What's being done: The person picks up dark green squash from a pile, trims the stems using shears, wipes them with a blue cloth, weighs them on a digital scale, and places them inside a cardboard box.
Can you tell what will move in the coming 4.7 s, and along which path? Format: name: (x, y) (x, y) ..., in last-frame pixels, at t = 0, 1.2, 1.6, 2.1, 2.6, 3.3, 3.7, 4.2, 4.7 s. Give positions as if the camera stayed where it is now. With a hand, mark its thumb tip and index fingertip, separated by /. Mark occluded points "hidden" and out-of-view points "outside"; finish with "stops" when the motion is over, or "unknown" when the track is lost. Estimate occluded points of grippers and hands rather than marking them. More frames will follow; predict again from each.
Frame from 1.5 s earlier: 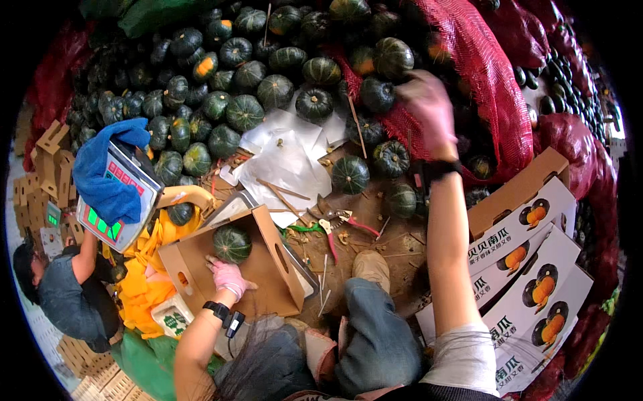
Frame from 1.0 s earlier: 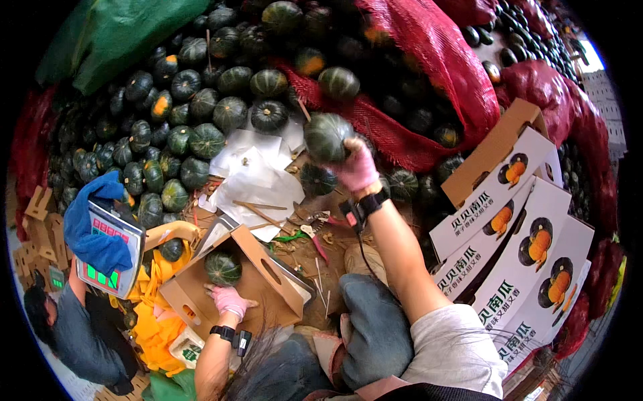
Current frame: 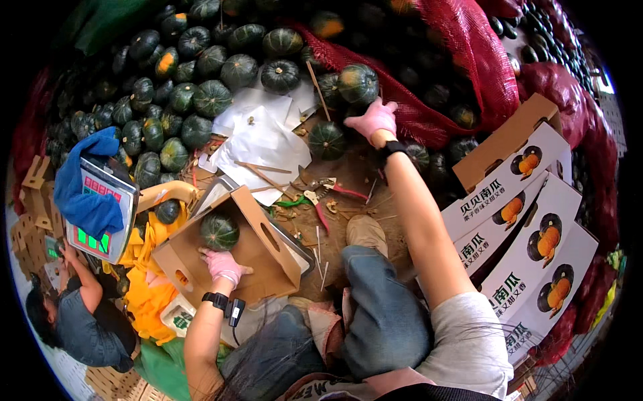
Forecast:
green squash with pale patch: (359, 83) (338, 64) (353, 72) (514, 21) hidden hidden hidden hidden hidden
dark green squash: (358, 116) (328, 102) stops
dark green squash: hidden (307, 61) (307, 61) (307, 61) (316, 60) (491, 8) hidden hidden hidden
dark green squash: (416, 157) (416, 157) (416, 157) (416, 157) (416, 157) (416, 157) (416, 157) (413, 160) (390, 139)
right hand: (349, 120)/(377, 97) (339, 66)/(343, 28) (366, 64)/(348, 59) (474, 51)/(461, 32) (311, 78)/(316, 45) outside (401, 119)/(406, 117) (405, 182)/(408, 157) (400, 147)/(396, 143)

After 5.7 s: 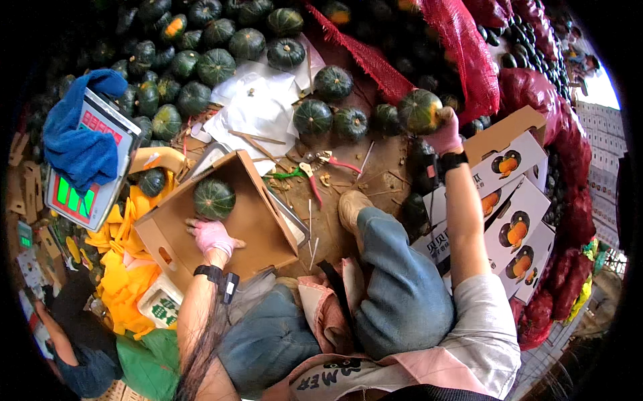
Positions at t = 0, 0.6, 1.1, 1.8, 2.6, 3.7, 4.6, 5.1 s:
striped green squash: (214, 197) (213, 197) (212, 197) (214, 194) (208, 197) (194, 211) (210, 197) (216, 197)
green squash with pale stripes: (350, 123) (350, 123) (350, 123) (359, 142) (354, 136) (360, 137) stops
green squash with orange patch: (419, 111) (338, 142) hidden hidden hidden hidden hidden hidden
dull green squash: hidden hidden hidden hidden hidden (410, 184) (387, 149) (360, 134)
left hand: (241, 242)/(200, 215) (241, 241)/(202, 213) (241, 241)/(199, 211) (244, 237)/(203, 212) (238, 240)/(201, 213) (243, 240)/(203, 209) (244, 239)/(205, 210) (234, 227)/(201, 206)
right hand: (438, 105)/(419, 96) (343, 122)/(329, 118) (393, 108)/(400, 94) (385, 146)/(362, 124) (356, 139)/(370, 124) (431, 176)/(434, 180) (422, 142)/(385, 129) (377, 134)/(360, 111)

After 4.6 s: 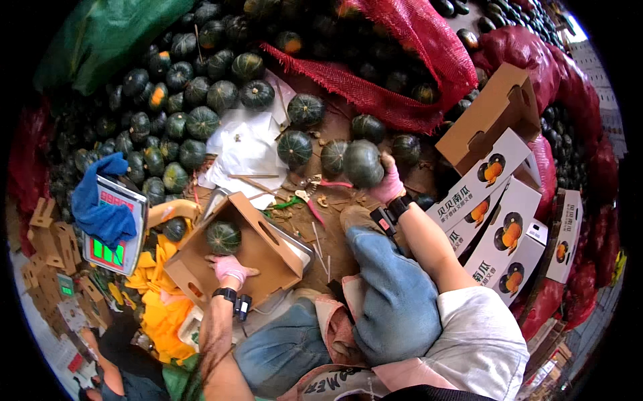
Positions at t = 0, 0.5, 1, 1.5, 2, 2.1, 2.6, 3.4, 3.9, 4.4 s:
open brown cardboard box: (234, 256) (233, 257) (231, 263) (238, 297) (241, 299) (240, 302) (247, 287) (244, 264) (243, 265) (245, 271)
striped green squash: (223, 237) (227, 236) (228, 231) (220, 289) (231, 284) (231, 287) (226, 281) (226, 257) (226, 255) (231, 259)
dull green squash: (363, 163) (329, 158) (289, 206) (271, 242) (271, 242) (271, 242) (269, 224) hidden hidden hidden
left hand: (259, 268)/(221, 248) (247, 260)/(216, 246) (199, 230)/(192, 224) (190, 282)/(181, 274) (199, 278)/(191, 272) (197, 280)/(190, 274) (193, 273)/(186, 266) (238, 278)/(208, 270) (239, 274)/(214, 271) (241, 279)/(216, 275)
right hand: (394, 148)/(358, 143) (342, 156)/(326, 134) (287, 198)/(281, 186) (278, 199)/(274, 186) (285, 222)/(275, 184) (284, 229)/(269, 193) (280, 232)/(260, 213) (447, 83)/(433, 79) (406, 50)/(401, 51) (388, 51)/(374, 37)

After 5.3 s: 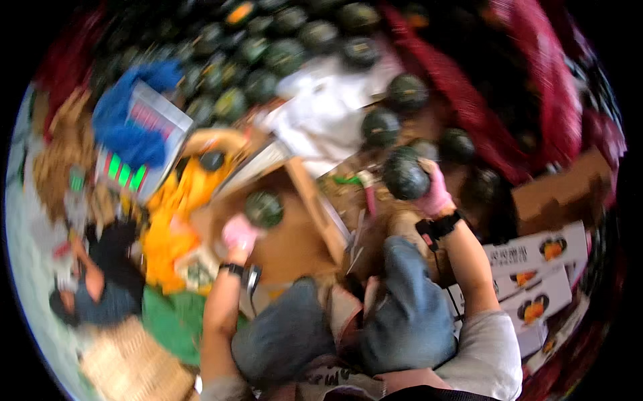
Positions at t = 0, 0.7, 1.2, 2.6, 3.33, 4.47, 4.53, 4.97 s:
open brown cardboard box: (273, 226) (284, 222) (279, 222) (263, 258) (262, 253) (269, 224) stops
striped green squash: (264, 209) (275, 194) (272, 194) (252, 232) (232, 239) (261, 215) stops
dark green squash with yellow patch: (406, 173) (300, 245) (304, 236) hidden (291, 176) (311, 241) stops
red mesh sack: (532, 85) (532, 85) (532, 85) (532, 85) (532, 85) (532, 85) (532, 85) (516, 17)
left hand: (265, 229)/(245, 220) (273, 226)/(248, 211) (249, 206)/(234, 196) (222, 215)/(213, 208) (207, 226)/(198, 220) (216, 258)/(210, 229) (203, 284)/(203, 249) (459, 100)/(458, 87)
right hand: (423, 161)/(400, 153) (362, 266)/(355, 261) (334, 240)/(308, 237) (329, 197)/(322, 138) (299, 211)/(281, 174) (552, 96)/(533, 80) (559, 92)/(535, 73) (593, 83)/(583, 66)

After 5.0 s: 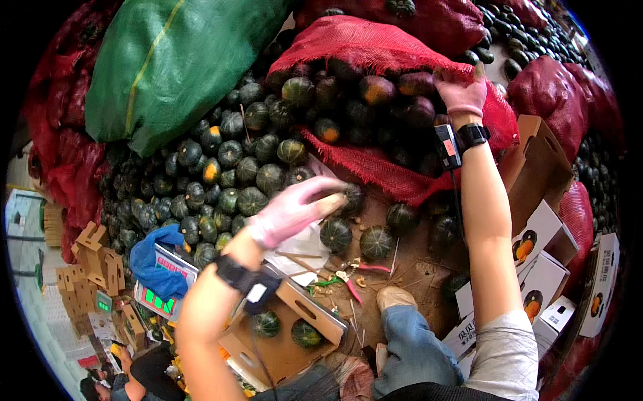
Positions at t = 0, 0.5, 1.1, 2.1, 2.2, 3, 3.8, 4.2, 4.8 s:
open brown cardboard box: (281, 333) (281, 333) (281, 333) (281, 333) (281, 333) (288, 332) (307, 340) (308, 338) (310, 343)
red mesh sack: (397, 65) (387, 68) (374, 94) (407, 141) (412, 141) (399, 85) stops
large dark green squash: hidden hidden hidden hidden hidden hidden (425, 210) (405, 166) (265, 86)
left hand: (342, 201)/(347, 187) (414, 168)/(416, 165) (393, 119)/(403, 128) (416, 249)/(417, 238) (417, 241)/(418, 231) (285, 273)/(283, 271) (296, 282)/(279, 262) (296, 284)/(267, 270) (301, 296)/(274, 278)
right hand: (479, 58)/(464, 52) (455, 76)/(457, 86) (418, 171)/(423, 186) (416, 273)/(417, 277) (418, 272)/(421, 277) (352, 299)/(341, 293) (430, 217)/(431, 197) (399, 169)/(396, 163) (260, 102)/(267, 95)

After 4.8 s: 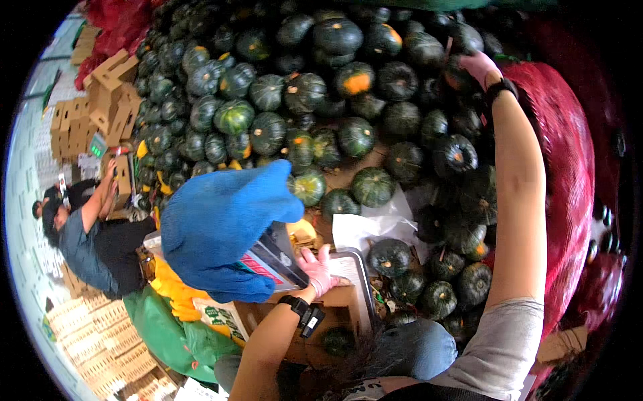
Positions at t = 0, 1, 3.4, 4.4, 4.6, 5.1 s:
open brown cardboard box: (316, 321) (296, 323) hidden (296, 328) (299, 322) (292, 325)
dark green squash: hidden hidden (266, 91) (372, 212) hidden hidden
right hand: (452, 55)/(456, 51) (440, 283)/(420, 285) (268, 100)/(268, 71) (365, 208)/(353, 190) (299, 125)/(313, 119) (285, 120)/(305, 112)

